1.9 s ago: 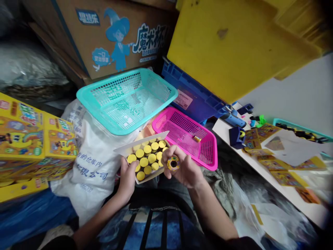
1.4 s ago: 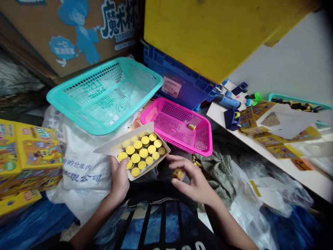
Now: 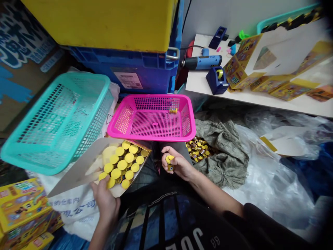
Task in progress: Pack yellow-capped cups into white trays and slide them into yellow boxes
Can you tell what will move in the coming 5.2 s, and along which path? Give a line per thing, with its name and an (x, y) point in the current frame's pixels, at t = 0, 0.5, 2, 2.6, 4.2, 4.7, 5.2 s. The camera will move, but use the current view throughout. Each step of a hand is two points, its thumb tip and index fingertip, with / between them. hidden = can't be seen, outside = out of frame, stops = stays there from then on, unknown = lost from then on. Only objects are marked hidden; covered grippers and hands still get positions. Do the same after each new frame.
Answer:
yellow-capped cup: (170, 162) (169, 163) (120, 182) hidden hidden hidden hidden
yellow-capped cup: (173, 110) (173, 110) (173, 110) hidden hidden hidden (194, 171)
left hand: (110, 173)/(101, 171) (109, 173)/(101, 174) (110, 178)/(103, 172) (119, 181)/(104, 172) (118, 175)/(113, 170) (116, 173)/(112, 166) unknown
right hand: (171, 162)/(164, 153) (170, 158)/(158, 151) (112, 206)/(125, 193) (168, 114)/(170, 111) (193, 139)/(196, 137) (190, 146)/(191, 145) (184, 161)/(172, 160)

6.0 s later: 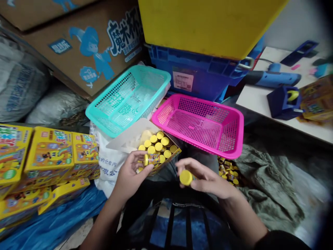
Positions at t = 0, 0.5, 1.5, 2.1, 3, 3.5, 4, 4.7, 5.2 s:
yellow display box with window lid: (156, 151) (155, 149) hidden (154, 154) (155, 154) (158, 157) (157, 181) (157, 181) (159, 185)
left hand: (152, 164)/(146, 155) (157, 163)/(159, 152) unknown
right hand: (188, 184)/(180, 172) (163, 159)/(163, 156) (218, 167)/(221, 168) (243, 173)/(236, 161) (173, 169)/(178, 141) (174, 175)/(171, 134) (186, 190)/(174, 160) (173, 173)/(174, 155) (177, 179)/(176, 169)

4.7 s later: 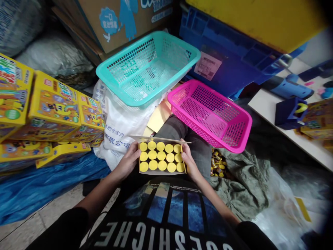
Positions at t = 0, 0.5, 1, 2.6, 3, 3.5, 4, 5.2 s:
yellow display box with window lid: (162, 158) (165, 161) (161, 157) (169, 169) (173, 169) (173, 168) (174, 170) (172, 160)
left hand: (141, 148)/(144, 142) (144, 166)/(150, 158) (144, 161)/(147, 151) (149, 156)/(151, 156) (156, 155)/(158, 157) (161, 153)/(163, 152) (161, 152)/(164, 152) (152, 161)/(157, 160)
right hand: (180, 152)/(180, 138) (183, 159)/(182, 150) (179, 154)/(179, 155) (188, 153)/(182, 153) (197, 157)/(188, 160) (186, 157)/(182, 157) (189, 155)/(185, 156) (185, 162)/(185, 161)

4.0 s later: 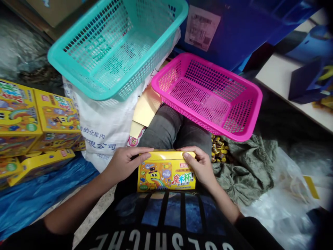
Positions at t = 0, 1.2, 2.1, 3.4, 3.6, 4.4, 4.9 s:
yellow display box with window lid: (166, 172) (163, 161) hidden hidden hidden (147, 120) (149, 119)
left hand: (149, 153)/(153, 151) (139, 164)/(143, 164) (261, 87)/(291, 80) (330, 82)/(320, 69) outside (140, 120)/(140, 124) (140, 116)/(132, 104)
right hand: (183, 153)/(179, 153) (178, 162)/(178, 160) outside outside/(331, 103) outside (151, 130)/(158, 128) (154, 123)/(166, 123)

